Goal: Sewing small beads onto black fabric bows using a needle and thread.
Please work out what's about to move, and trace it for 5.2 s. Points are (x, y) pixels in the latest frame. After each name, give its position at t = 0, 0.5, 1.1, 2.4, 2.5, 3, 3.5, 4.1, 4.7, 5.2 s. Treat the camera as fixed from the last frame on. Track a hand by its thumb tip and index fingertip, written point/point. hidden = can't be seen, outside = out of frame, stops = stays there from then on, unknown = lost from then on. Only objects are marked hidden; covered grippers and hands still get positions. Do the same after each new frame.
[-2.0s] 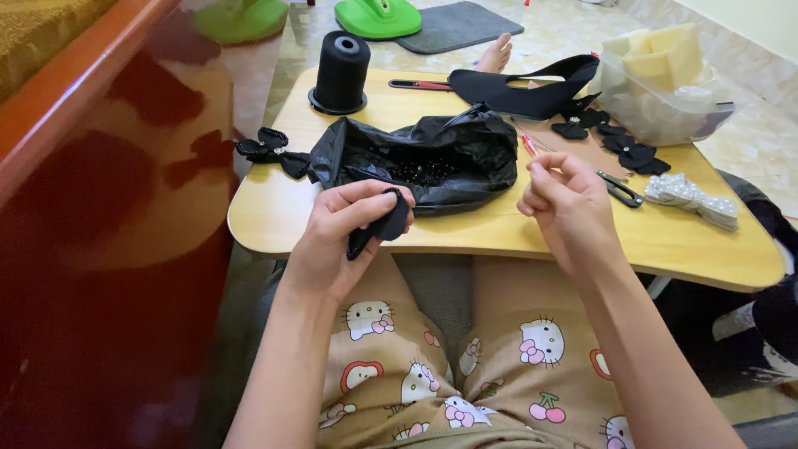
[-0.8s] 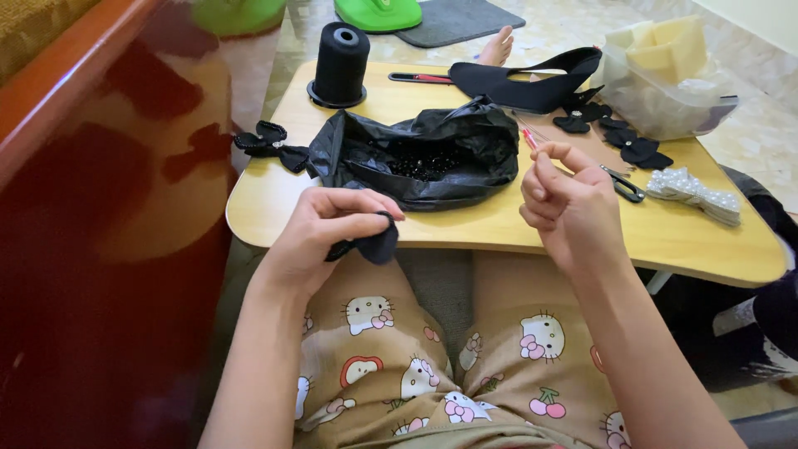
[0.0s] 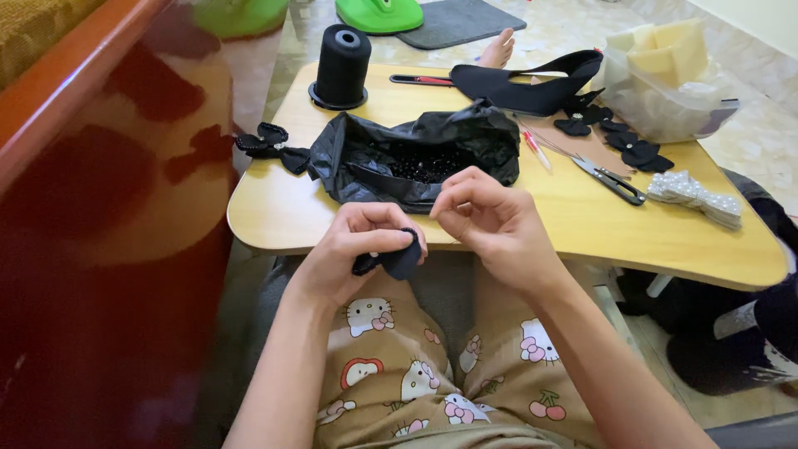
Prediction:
black fabric bow with pearl: (390, 256) (395, 263) (395, 265) (395, 236) (394, 233) (351, 174) (344, 178) (422, 196) (426, 214) (422, 212)
sewing needle with thread: (430, 218) (432, 232) (432, 234) (419, 236) hidden hidden hidden (439, 166) (443, 181) hidden
left hand: (412, 237)/(419, 238) (420, 245)/(426, 247) (421, 249)/(427, 251) (425, 216)/(431, 211) (427, 212)/(430, 206) (345, 156)/(342, 152) (330, 161)/(329, 160) (428, 167)/(426, 162) (436, 176)/(432, 169) (424, 180)/(423, 174)
right hand: (436, 214)/(435, 209) (433, 219)/(433, 220) (435, 221)/(435, 224) (415, 249)/(415, 220) (416, 232)/(415, 215) (561, 137)/(547, 152) (512, 163)/(509, 174) (442, 173)/(438, 182) (448, 187)/(446, 201) (472, 174)/(438, 190)

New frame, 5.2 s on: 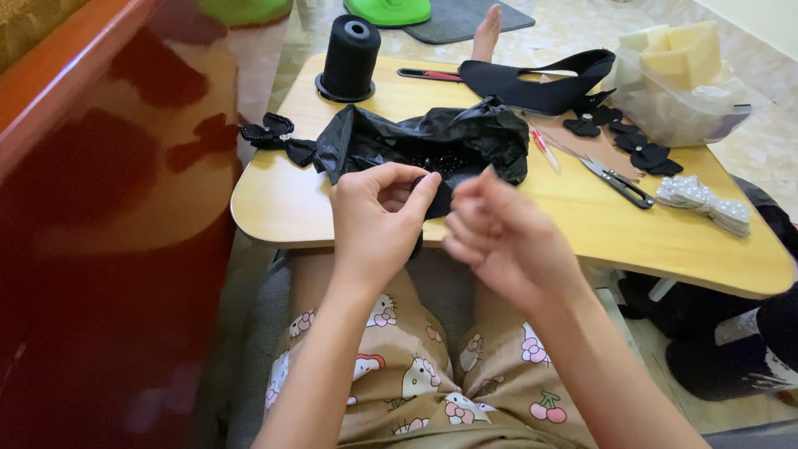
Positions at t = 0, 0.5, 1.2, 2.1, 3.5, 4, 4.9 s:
black fabric bow with pearl: (430, 210) (436, 207) (422, 203) (444, 215) (455, 202) (445, 197) (433, 195)
left hand: (434, 177)/(432, 171) (441, 184)/(441, 183) (415, 177)/(418, 184) (454, 185)/(458, 192) (456, 175)/(456, 183) (443, 167)/(446, 176) (432, 163)/(435, 171)
right hand: (484, 173)/(450, 188) (487, 172)/(491, 204) (472, 177)/(516, 234) (509, 151)/(539, 205) (482, 185)/(489, 227) (493, 177)/(499, 223) (509, 173)/(519, 223)

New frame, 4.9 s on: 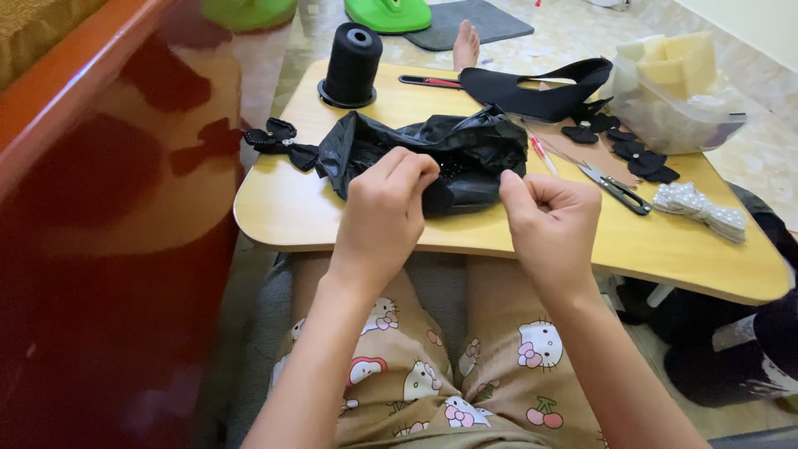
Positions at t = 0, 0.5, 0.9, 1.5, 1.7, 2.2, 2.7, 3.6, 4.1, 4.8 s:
black fabric bow with pearl: (434, 200) (433, 201) (433, 208) (374, 209) (375, 211) (437, 230) (442, 228) (440, 230) (438, 234) (346, 215)
sewing needle with thread: hidden hidden hidden (525, 182) (521, 184) (451, 188) (456, 185) (448, 187) (462, 191) hidden
left hand: (433, 168)/(436, 176) (431, 171)/(436, 179) (433, 171)/(432, 153) (377, 161)/(373, 148) (383, 166)/(376, 149) (450, 189)/(451, 177) (422, 168)/(441, 185) (438, 178)/(442, 185) (458, 186)/(449, 184) (351, 168)/(350, 168)
right hand: (509, 179)/(519, 228) (506, 181)/(518, 232) (512, 176)/(517, 226) (538, 168)/(529, 173) (530, 173)/(527, 173) (458, 198)/(454, 203) (466, 187)/(461, 198) (461, 189)/(462, 204) (459, 195)/(464, 211) (540, 169)/(524, 171)

